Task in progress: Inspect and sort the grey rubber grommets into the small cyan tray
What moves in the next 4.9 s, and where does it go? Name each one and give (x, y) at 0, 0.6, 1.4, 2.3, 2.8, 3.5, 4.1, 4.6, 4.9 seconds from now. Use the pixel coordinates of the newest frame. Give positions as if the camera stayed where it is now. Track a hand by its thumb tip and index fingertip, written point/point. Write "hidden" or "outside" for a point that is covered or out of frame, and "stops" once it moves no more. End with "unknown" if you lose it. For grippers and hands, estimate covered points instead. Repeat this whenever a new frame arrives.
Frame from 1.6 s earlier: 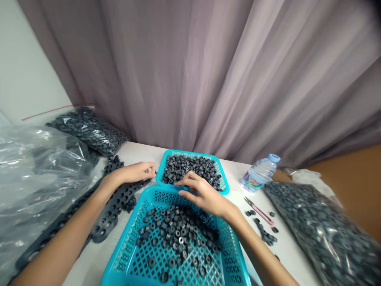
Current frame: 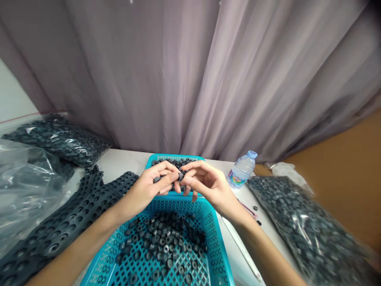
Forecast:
handful of grey rubber grommets: (158, 180) (158, 193) (158, 195) (160, 191) (169, 200) (169, 200) (166, 194) (165, 193) (164, 190)
grey rubber grommet: (181, 176) (181, 178) (182, 179) (197, 178) (232, 207) hidden hidden hidden hidden
left hand: (180, 173)/(180, 177) (181, 172)/(180, 183) (181, 171)/(180, 184) (177, 169)/(176, 183) (185, 186)/(180, 201) (182, 174)/(180, 196) (179, 173)/(179, 193) (182, 175)/(184, 187) (180, 172)/(176, 190)
right hand: (184, 179)/(182, 170) (185, 181)/(178, 174) (186, 180)/(180, 175) (201, 178)/(199, 184) (228, 205)/(231, 205) (176, 194)/(178, 193) (182, 181)/(182, 183) (178, 187)/(180, 178) (182, 185)/(181, 178)

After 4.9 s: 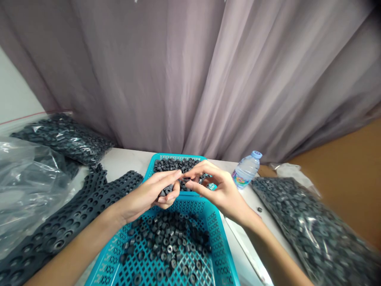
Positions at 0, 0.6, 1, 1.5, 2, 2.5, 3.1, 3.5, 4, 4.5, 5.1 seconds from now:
handful of grey rubber grommets: (167, 190) (165, 196) (164, 196) (166, 194) (170, 197) (171, 197) (168, 197) (170, 197) (165, 190) (168, 196) (168, 196)
grey rubber grommet: hidden hidden hidden hidden hidden (176, 188) (175, 192) (183, 178) (190, 183) hidden hidden
left hand: (183, 172)/(179, 190) (188, 181)/(187, 184) (186, 179)/(185, 186) (185, 177)/(185, 189) (181, 169)/(184, 195) (178, 167)/(182, 193) (177, 167)/(186, 191) (179, 167)/(186, 191) (175, 162)/(183, 187) (178, 167)/(182, 193) (180, 169)/(182, 192)
right hand: (186, 185)/(185, 178) (189, 183)/(187, 181) (190, 186)/(189, 186) (197, 180)/(187, 181) (175, 192)/(177, 185) (179, 186)/(178, 189) (180, 194)/(178, 191) (187, 177)/(185, 185) (193, 182)/(191, 184) (171, 203)/(175, 198) (175, 191)/(176, 195)

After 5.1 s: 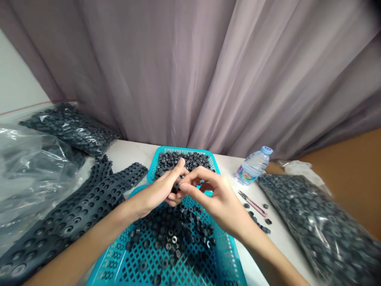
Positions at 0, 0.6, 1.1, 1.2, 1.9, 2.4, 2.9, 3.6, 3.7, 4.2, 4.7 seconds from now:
handful of grey rubber grommets: (174, 189) (167, 185) (168, 184) (168, 184) (168, 184) (169, 184) (169, 184) (168, 180) (170, 181) (174, 190) (173, 179)
grey rubber grommet: (178, 185) (188, 176) (189, 174) (189, 174) (189, 172) (188, 174) (187, 177) (188, 188) hidden hidden hidden
right hand: (182, 184)/(183, 188) (192, 179)/(190, 176) (193, 175)/(190, 176) (193, 176)/(190, 176) (194, 176)/(191, 174) (191, 180)/(190, 172) (190, 184)/(187, 176) (192, 192)/(188, 175) (193, 191)/(190, 178) (175, 195)/(176, 190) (190, 176)/(190, 178)

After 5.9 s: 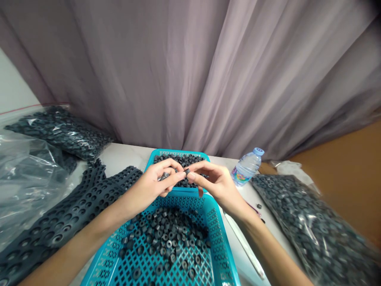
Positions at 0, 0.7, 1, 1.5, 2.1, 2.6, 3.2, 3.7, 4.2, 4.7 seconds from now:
handful of grey rubber grommets: (164, 176) (162, 176) (167, 182) (170, 181) (166, 187) hidden hidden (165, 180) (163, 182) (171, 181)
grey rubber grommet: (187, 172) (181, 206) hidden hidden hidden hidden hidden hidden hidden hidden
left hand: (187, 171)/(182, 176) (175, 157)/(180, 171) (172, 155)/(182, 173) (177, 160)/(187, 182) (184, 169)/(183, 181) (184, 170)/(182, 182) (185, 175)/(181, 180) (187, 185)/(181, 185) (174, 161)/(181, 178) (173, 156)/(192, 174)
right hand: (188, 176)/(185, 171) (191, 201)/(183, 193) (175, 197)/(173, 187) (175, 191)/(171, 192) (186, 178)/(188, 174) (190, 166)/(190, 180) (187, 178)/(187, 182) (186, 183)/(186, 182) (189, 175)/(187, 178) (173, 193)/(168, 192)

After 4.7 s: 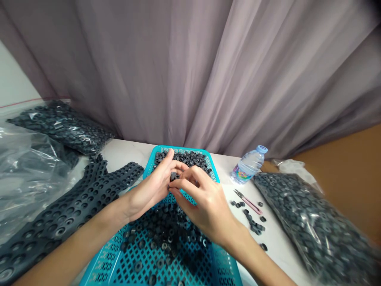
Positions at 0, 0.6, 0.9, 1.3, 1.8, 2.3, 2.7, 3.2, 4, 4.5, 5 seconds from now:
handful of grey rubber grommets: (173, 176) (170, 172) (169, 170) (168, 173) (170, 174) (167, 173) (171, 179) (174, 177) (172, 175) stops
grey rubber grommet: hidden hidden hidden hidden hidden hidden hidden (188, 171) (189, 168) (191, 171) (187, 188)
left hand: (175, 151)/(195, 170) (187, 166)/(183, 177) (188, 169)/(187, 172) (190, 173)/(189, 174) (191, 175)/(189, 175) (179, 155)/(183, 164) (185, 161)/(186, 173) (178, 155)/(191, 170) (186, 163)/(187, 171) (190, 177)/(188, 169) (188, 171)/(190, 171)
right hand: (175, 189)/(170, 187) (189, 171)/(187, 169) (192, 167)/(191, 161) (191, 166)/(192, 172) (189, 171)/(191, 174) (191, 174)/(191, 172) (190, 174)/(190, 173) (189, 169)/(189, 171) (191, 166)/(191, 177) (195, 164)/(195, 179) (211, 151)/(199, 165)

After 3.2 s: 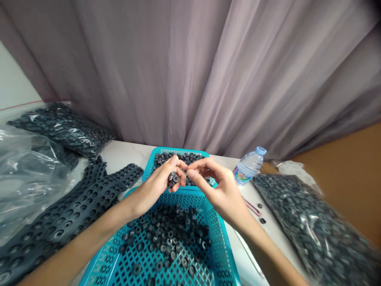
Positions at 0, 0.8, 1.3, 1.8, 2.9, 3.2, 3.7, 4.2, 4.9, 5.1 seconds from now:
handful of grey rubber grommets: (173, 179) (171, 177) (170, 176) (170, 177) hidden hidden hidden (165, 179) (167, 173) (172, 188)
grey rubber grommet: (186, 172) (187, 170) (190, 173) (186, 190) hidden hidden hidden hidden hidden hidden
left hand: (177, 157)/(190, 172) (185, 165)/(185, 173) (189, 179)/(187, 171) (187, 173)/(189, 173) (182, 165)/(183, 177) (183, 168)/(184, 177) (184, 169)/(183, 174) (186, 173)/(184, 175) (172, 154)/(180, 165) (175, 157)/(190, 176)
right hand: (188, 171)/(187, 173) (190, 168)/(190, 179) (193, 166)/(193, 181) (210, 153)/(198, 167) (188, 170)/(187, 175) (190, 169)/(188, 173) (190, 169)/(189, 173) (189, 170)/(185, 176) (188, 172)/(191, 186) (178, 181)/(182, 184)

